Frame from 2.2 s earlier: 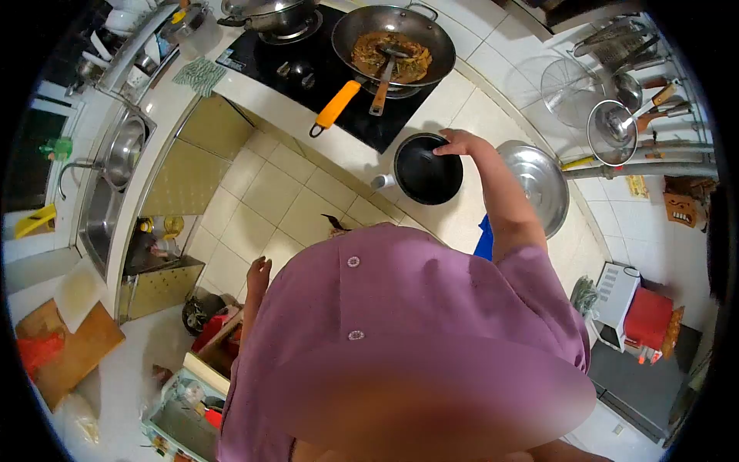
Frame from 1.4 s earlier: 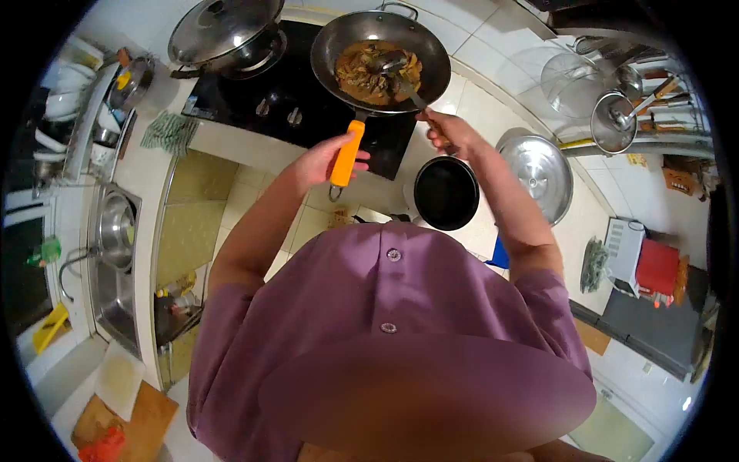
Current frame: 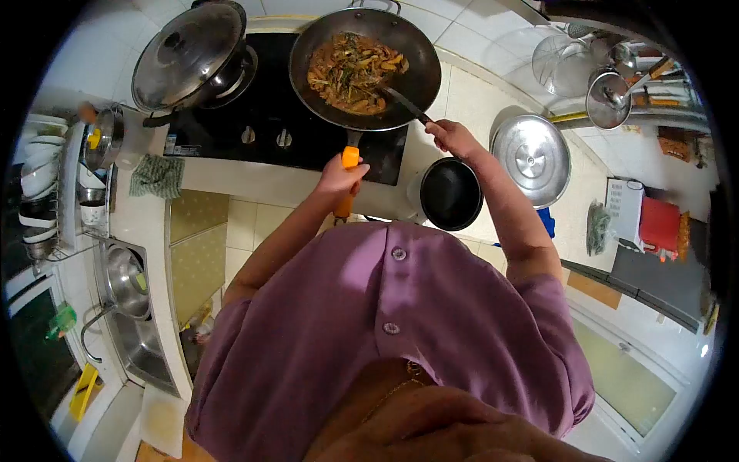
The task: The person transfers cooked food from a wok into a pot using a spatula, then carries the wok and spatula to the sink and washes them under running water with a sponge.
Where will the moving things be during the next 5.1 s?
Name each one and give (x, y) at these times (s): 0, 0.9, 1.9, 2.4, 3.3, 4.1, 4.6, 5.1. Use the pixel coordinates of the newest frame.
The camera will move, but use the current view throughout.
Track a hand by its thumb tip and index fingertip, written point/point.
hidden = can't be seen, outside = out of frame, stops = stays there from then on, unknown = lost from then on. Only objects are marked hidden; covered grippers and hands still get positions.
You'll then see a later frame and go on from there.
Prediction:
dark wok with orange handle: (364, 69) (361, 69) (409, 96) (379, 72) stops
metal spatula with wooden handle: (406, 104) (412, 114) (464, 170) (428, 125) (415, 115) (422, 132) (422, 132) (415, 124)
white pot with black interior: (449, 194) (449, 194) (449, 194) (449, 194) (449, 194) (450, 196) (445, 150) (451, 146)
left hand: (368, 168)/(360, 163) (363, 173)/(353, 157) (399, 213)/(392, 195) (369, 176)/(361, 161) (363, 144)/(360, 142) (362, 150)/(361, 146) stops
right hand: (427, 125)/(429, 134) (433, 149)/(434, 152) (481, 207)/(477, 214) (446, 159)/(444, 169) (430, 143)/(429, 155) (469, 204)/(475, 205) (473, 157)/(476, 156) (437, 141)/(428, 151)

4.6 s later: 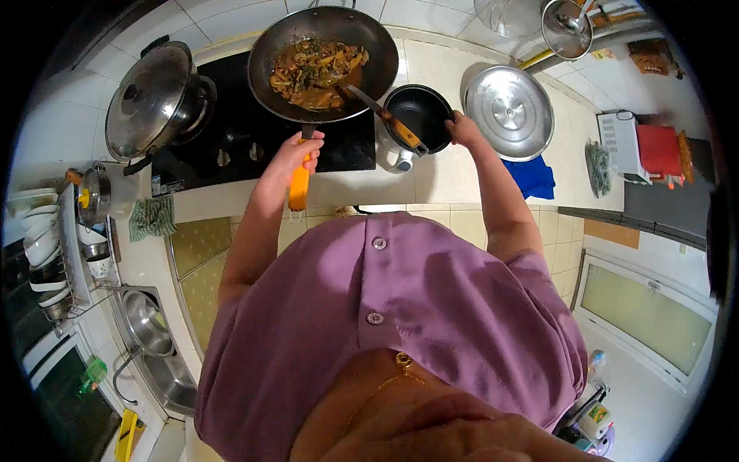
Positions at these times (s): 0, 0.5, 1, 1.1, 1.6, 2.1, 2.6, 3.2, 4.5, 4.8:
metal spatula with wooden handle: (376, 109) (368, 102) (370, 106) (372, 106) (382, 119) (431, 122) (471, 149) (474, 158) (385, 54) (356, 66)
right hand: (444, 121)/(448, 120) (394, 112)/(390, 125) (389, 129)/(389, 139) (392, 131)/(392, 142) (403, 144)/(400, 151) (456, 161)/(447, 164) (491, 185)/(489, 182) (495, 194)/(491, 192) (424, 61)/(417, 56) (388, 76)/(384, 66)

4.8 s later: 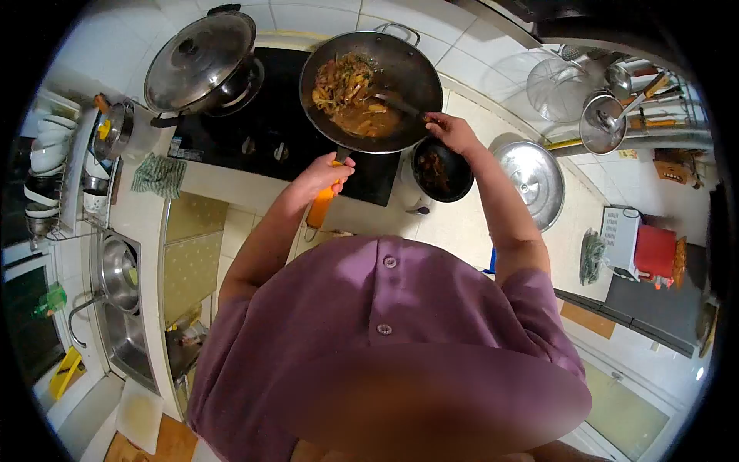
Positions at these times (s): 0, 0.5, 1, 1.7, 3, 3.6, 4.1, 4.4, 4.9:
metal spatula with wooden handle: (403, 106) (410, 127) (420, 147) (482, 188) (493, 218) (458, 121) (383, 130) (380, 131) (410, 140)
right hand: (428, 126)/(427, 114) (435, 159)/(436, 146) (443, 182)/(446, 167) (501, 236)/(504, 221) (513, 260)/(516, 247) (491, 132)/(489, 124) (413, 158)/(410, 146) (407, 163)/(409, 152) (433, 180)/(436, 166)

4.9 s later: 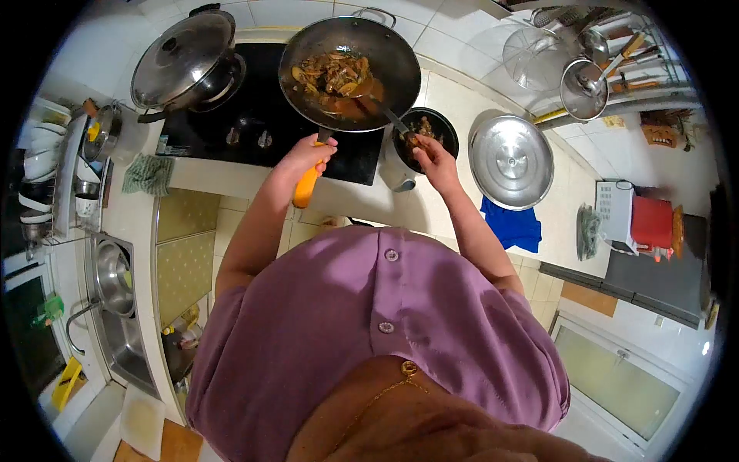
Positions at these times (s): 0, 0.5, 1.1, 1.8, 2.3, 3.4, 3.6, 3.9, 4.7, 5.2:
metal spatula with wooden handle: (389, 114) (408, 129) (474, 165) (477, 184) (426, 95) (380, 86) (394, 98) (409, 110) (483, 171) (484, 173)
right hand: (415, 151)/(417, 138) (433, 167)/(434, 154) (495, 213)/(498, 199) (498, 233)/(502, 217) (460, 113)/(463, 105) (419, 105)/(417, 97) (432, 121)/(428, 112) (445, 141)/(443, 130) (517, 205)/(518, 193) (514, 219)/(520, 205)

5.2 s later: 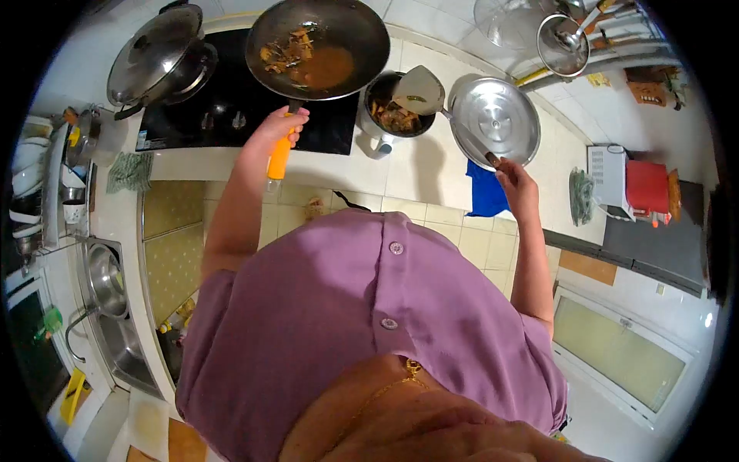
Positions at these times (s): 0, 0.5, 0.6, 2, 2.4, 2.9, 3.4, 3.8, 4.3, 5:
dark wok with orange handle: (318, 47) (310, 45) (310, 45) (309, 44) (309, 44) (306, 39) (317, 34) (350, 39) (373, 48) (395, 58)
metal spatula with wooden handle: (463, 129) (356, 40) (346, 25) (330, 33) (324, 36) (334, 37) (363, 62) (395, 28) (440, 91) (454, 99)
left hand: (308, 118)/(305, 115) (307, 119)/(304, 115) (306, 118)/(304, 115) (310, 118)/(308, 115) (311, 117)/(307, 117) (302, 121)/(301, 118) (305, 123)/(304, 118) (331, 128)/(329, 122) (354, 140)/(350, 132) (360, 144)/(354, 134)
right hand: (499, 175)/(504, 160) (398, 53)/(401, 46) (392, 33)/(392, 28) (383, 32)/(363, 32) (368, 44)/(358, 39) (391, 51)/(372, 38) (413, 93)/(398, 73) (438, 56)/(429, 39) (500, 113)/(478, 100) (495, 125)/(486, 110)

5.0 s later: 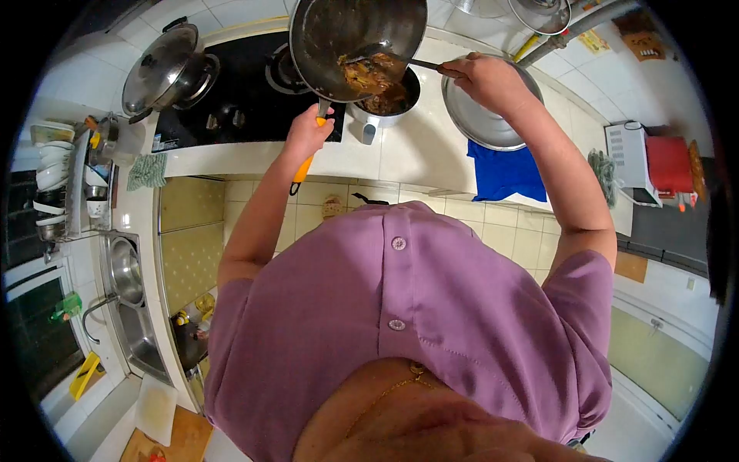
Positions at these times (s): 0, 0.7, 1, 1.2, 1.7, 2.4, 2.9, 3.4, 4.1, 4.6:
dark wok with orange handle: (356, 37) (363, 37) (369, 37) (374, 35) (381, 33) (375, 20) (386, 20) (397, 24) (392, 21) (389, 20)
metal spatula with wooden handle: (411, 61) (424, 77) (428, 84) (439, 90) (436, 72) (467, 50) (480, 42) (459, 80) (452, 78) (486, 26)
left hand: (333, 122)/(329, 114) (331, 117)/(327, 106) (330, 117)/(325, 108) (329, 115)/(325, 106) (332, 118)/(327, 107) (334, 114)/(329, 101) (341, 114)/(336, 100) stops
right hand: (461, 80)/(449, 66) (470, 92)/(455, 78) (481, 102)/(466, 90) (487, 106)/(475, 99) (478, 97)/(465, 85) (505, 96)/(500, 77) (515, 78)/(510, 58) (511, 114)/(504, 98) (504, 104)/(494, 86) (530, 87)/(524, 66)

